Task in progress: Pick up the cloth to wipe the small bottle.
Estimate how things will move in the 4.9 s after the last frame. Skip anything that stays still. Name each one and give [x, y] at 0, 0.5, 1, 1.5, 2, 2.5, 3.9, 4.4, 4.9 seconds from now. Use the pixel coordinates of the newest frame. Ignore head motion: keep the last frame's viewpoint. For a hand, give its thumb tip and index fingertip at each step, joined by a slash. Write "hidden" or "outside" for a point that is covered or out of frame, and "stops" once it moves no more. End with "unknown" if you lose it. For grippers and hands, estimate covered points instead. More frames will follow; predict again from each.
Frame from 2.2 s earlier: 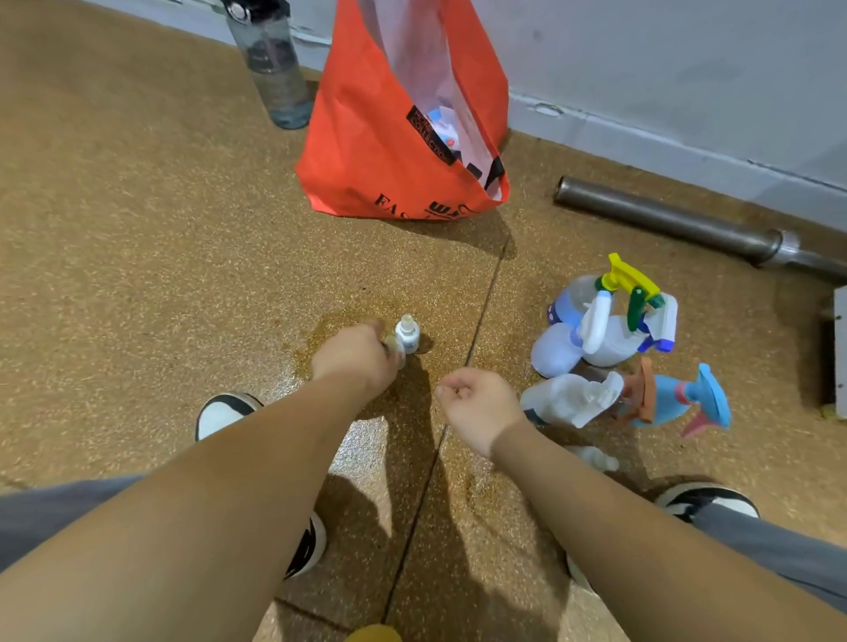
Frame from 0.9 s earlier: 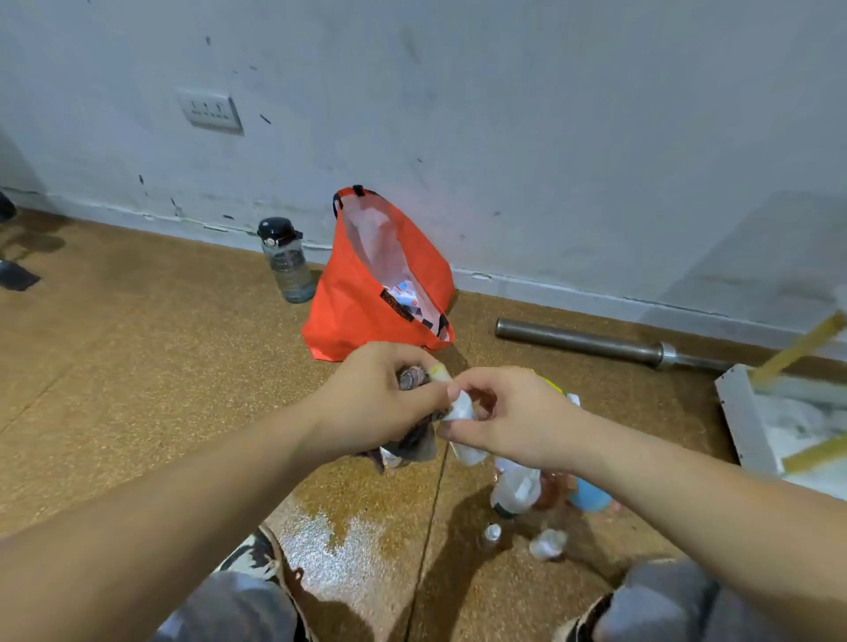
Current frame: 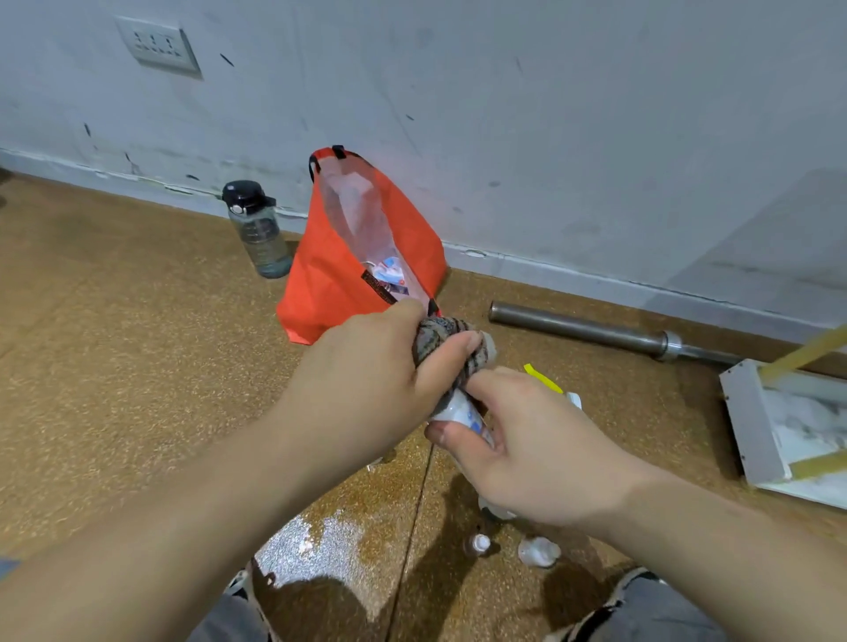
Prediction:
striped gray cloth: [447, 347] [391, 376] [430, 386] [478, 367] [462, 365] [448, 364] [454, 424] [464, 415] [466, 415]
small white spray bottle: [459, 413] [458, 405] [471, 420] [484, 431] [473, 414] [471, 433] [491, 379] [490, 364] [486, 360]
left hand: [473, 337]/[413, 360] [359, 273]/[412, 318] [444, 332]/[465, 330] [474, 369]/[491, 354] unknown
right hand: [428, 427]/[464, 430] [453, 426]/[441, 404] [462, 432]/[469, 434] [469, 435]/[461, 428] [468, 422]/[455, 413] [456, 434]/[457, 440] [485, 368]/[459, 356] [482, 361]/[464, 341] [477, 361]/[458, 340]

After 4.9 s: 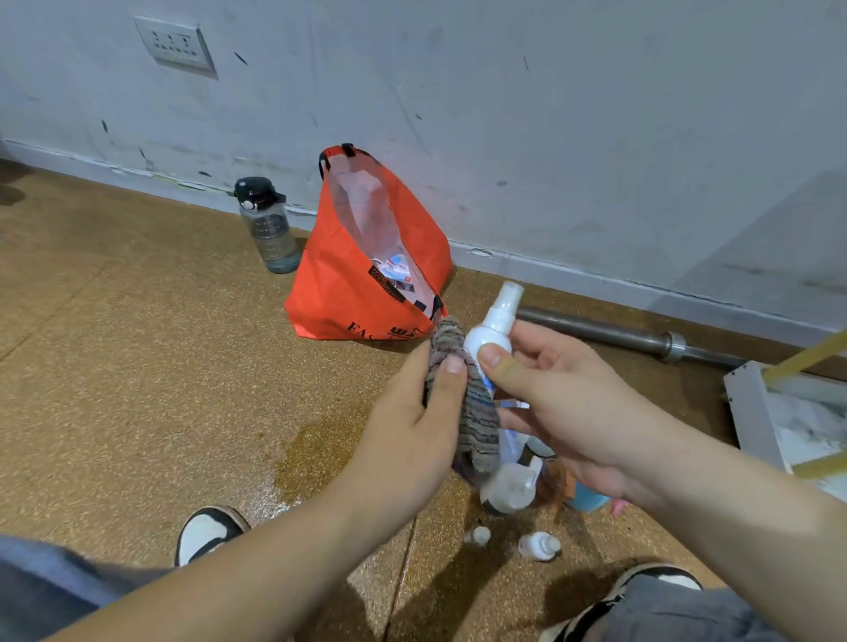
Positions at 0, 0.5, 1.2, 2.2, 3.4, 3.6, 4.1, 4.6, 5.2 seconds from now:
striped gray cloth: [468, 400] [442, 422] [469, 379] [438, 438] [460, 422] [446, 427] [439, 394] [443, 411] [459, 368]
small white spray bottle: [488, 347] [473, 350] [505, 340] [483, 352] [498, 351] [485, 346] [481, 356] [477, 342] [485, 359]
left hand: [450, 351]/[473, 347] [427, 356]/[462, 382] [471, 368]/[484, 360] [443, 368]/[478, 399] [433, 362]/[472, 388] [429, 354]/[467, 382] [408, 356]/[431, 357] [401, 349]/[438, 370] [451, 343]/[470, 337]
right hand: [480, 347]/[462, 328] [465, 342]/[474, 342] [480, 333]/[493, 365] [514, 328]/[494, 326] [531, 299]/[529, 330] [516, 319]/[520, 337] [513, 323]/[514, 341] [502, 320]/[494, 343] [472, 371]/[463, 375]

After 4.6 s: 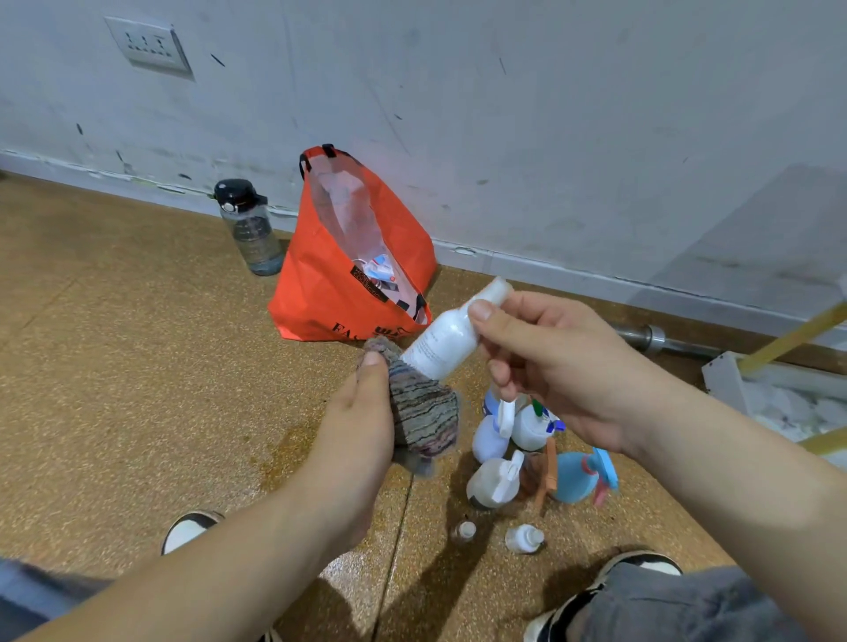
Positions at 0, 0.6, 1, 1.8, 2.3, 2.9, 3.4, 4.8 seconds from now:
striped gray cloth: [420, 408] [431, 365] [442, 421] [431, 403] [440, 397] [435, 409] [428, 374] [390, 363]
small white spray bottle: [449, 339] [454, 354] [469, 344] [467, 344] [472, 342] [452, 333] [452, 355] [470, 395]
left hand: [376, 347]/[414, 367] [422, 340]/[442, 334] [421, 374]/[464, 401] [418, 343]/[453, 359] [443, 377]/[454, 350] [410, 337]/[464, 366] [398, 328]/[429, 334] [358, 290]/[394, 342]
right hand: [471, 316]/[466, 339] [442, 366]/[433, 370] [480, 317]/[480, 328] [484, 311]/[489, 345] [453, 335]/[485, 380] [452, 340]/[446, 368] [436, 374]/[446, 378] [450, 411]/[455, 383]

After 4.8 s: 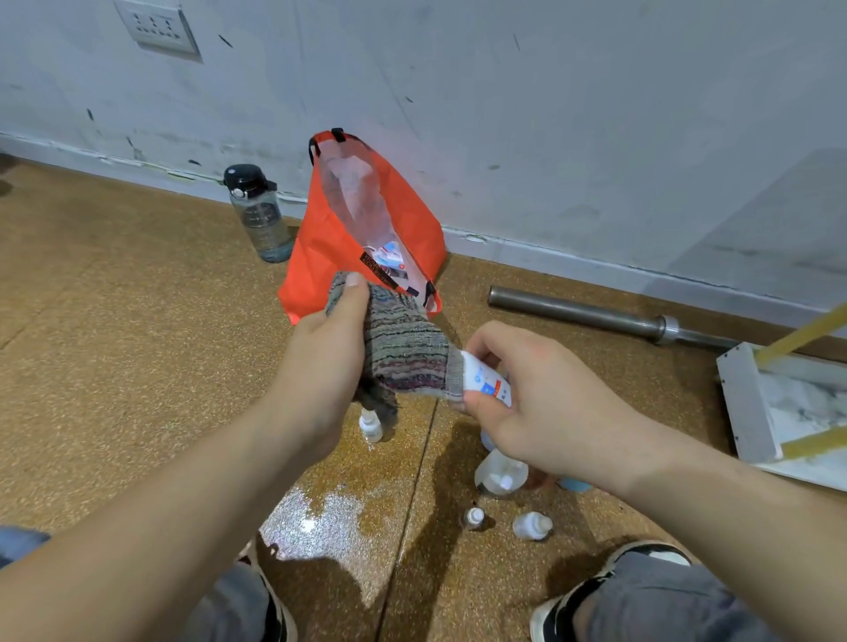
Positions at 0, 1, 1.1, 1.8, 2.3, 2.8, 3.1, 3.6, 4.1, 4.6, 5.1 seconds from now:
striped gray cloth: [401, 347] [474, 446] [472, 440] [457, 350] [452, 479] [418, 522] [403, 527] [378, 502] [330, 458] [331, 455] [340, 398]
small white spray bottle: [482, 380] [451, 390] [458, 403] [476, 393] [573, 474] [514, 553] [498, 535] hidden hidden hidden [489, 536]
small white spray bottle: [371, 425] [371, 425] [371, 425] [371, 425] [371, 425] [371, 425] [371, 425] [371, 425] [371, 425] [369, 423] [378, 375]
left hand: [370, 272]/[405, 326] [441, 332]/[489, 387] [452, 340]/[492, 381] [459, 374]/[470, 368] [469, 438]/[453, 447] [438, 500]/[419, 485] [414, 502]/[403, 472] [382, 483]/[371, 470] [325, 444]/[315, 455] [328, 441]/[325, 455] [309, 376]/[336, 388]
right hand: [462, 396]/[467, 368] [467, 321]/[465, 354] [472, 312]/[477, 355] [477, 317]/[502, 359] [596, 447]/[597, 465] [523, 540]/[518, 531] [505, 535]/[505, 525] [453, 485]/[451, 488] [372, 429]/[381, 414] [366, 431]/[365, 413] [369, 384]/[389, 371]

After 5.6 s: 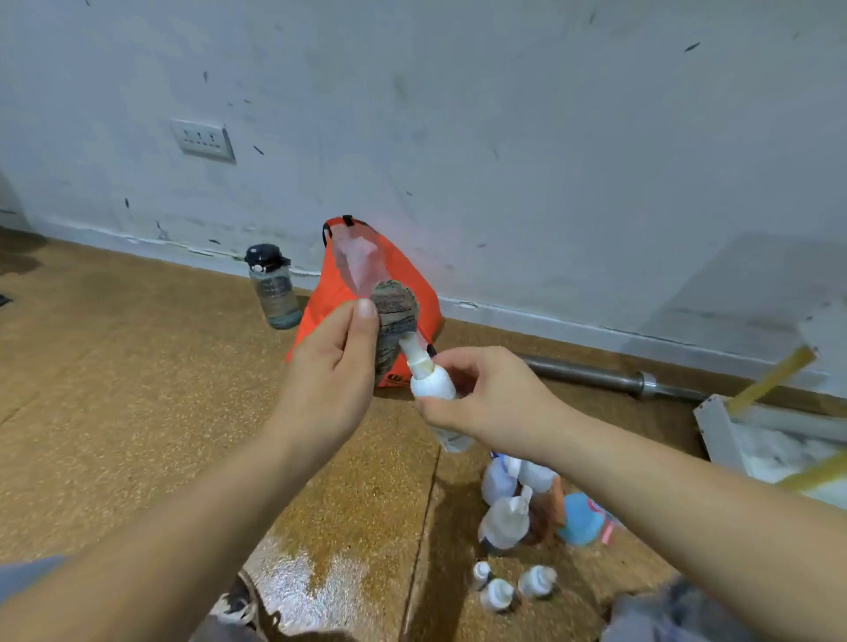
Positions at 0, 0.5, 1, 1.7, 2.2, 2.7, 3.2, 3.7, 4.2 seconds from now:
striped gray cloth: [393, 320] [450, 328] [410, 329] [437, 354] [474, 348] [437, 358] [474, 354] [462, 355] [454, 362]
small white spray bottle: [435, 393] [470, 384] [476, 382] [481, 387] [486, 412] [469, 397] [484, 428] [482, 392] [472, 383]
left hand: [370, 297]/[394, 329] [448, 317]/[459, 317] [387, 300]/[424, 300] [432, 325]/[450, 345] [467, 351]/[464, 350] [439, 375]/[467, 363] [463, 380]/[473, 341] [451, 367]/[480, 356] [447, 367]/[473, 358]
right hand: [424, 407]/[437, 403] [452, 393]/[484, 396] [468, 393]/[462, 381] [483, 374]/[468, 376] [473, 384]/[463, 381] [463, 387]/[447, 382] [479, 396]/[462, 391] [474, 379]/[458, 369] [470, 371]/[453, 362]

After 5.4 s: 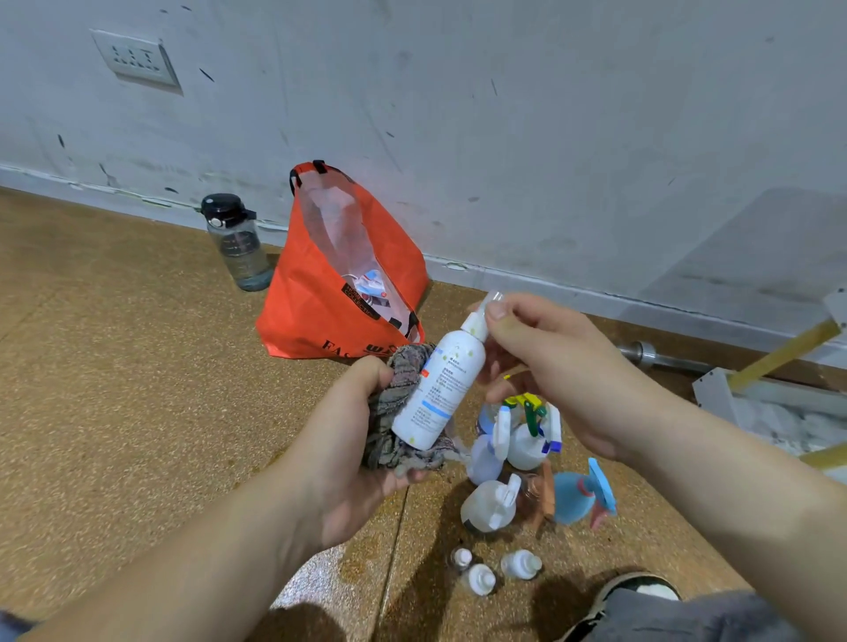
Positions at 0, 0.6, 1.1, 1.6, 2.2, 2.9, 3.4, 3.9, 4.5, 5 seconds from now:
striped gray cloth: [394, 417] [457, 353] [409, 359] [428, 370] [402, 409] [445, 362] [408, 419] [421, 344] [375, 374] [432, 349]
small white spray bottle: [445, 379] [433, 394] [423, 407] [460, 355] [438, 369] [474, 342] [451, 371] [447, 393] [436, 408] [444, 427]
left hand: [403, 380]/[440, 386] [444, 382]/[442, 321] [394, 355]/[423, 371] [415, 391]/[428, 354] [389, 388]/[409, 396] [430, 375]/[451, 345] [396, 378]/[418, 388] [411, 350]/[437, 344] [372, 336]/[415, 338] [435, 367]/[463, 352]
right hand: [490, 305]/[472, 335] [456, 349]/[448, 357] [450, 358]/[442, 371] [491, 315]/[480, 327] [448, 361]/[446, 338] [450, 356]/[462, 354] [455, 359]/[438, 356] [442, 390]/[423, 378] [440, 413]/[412, 374] [443, 411]/[430, 401]

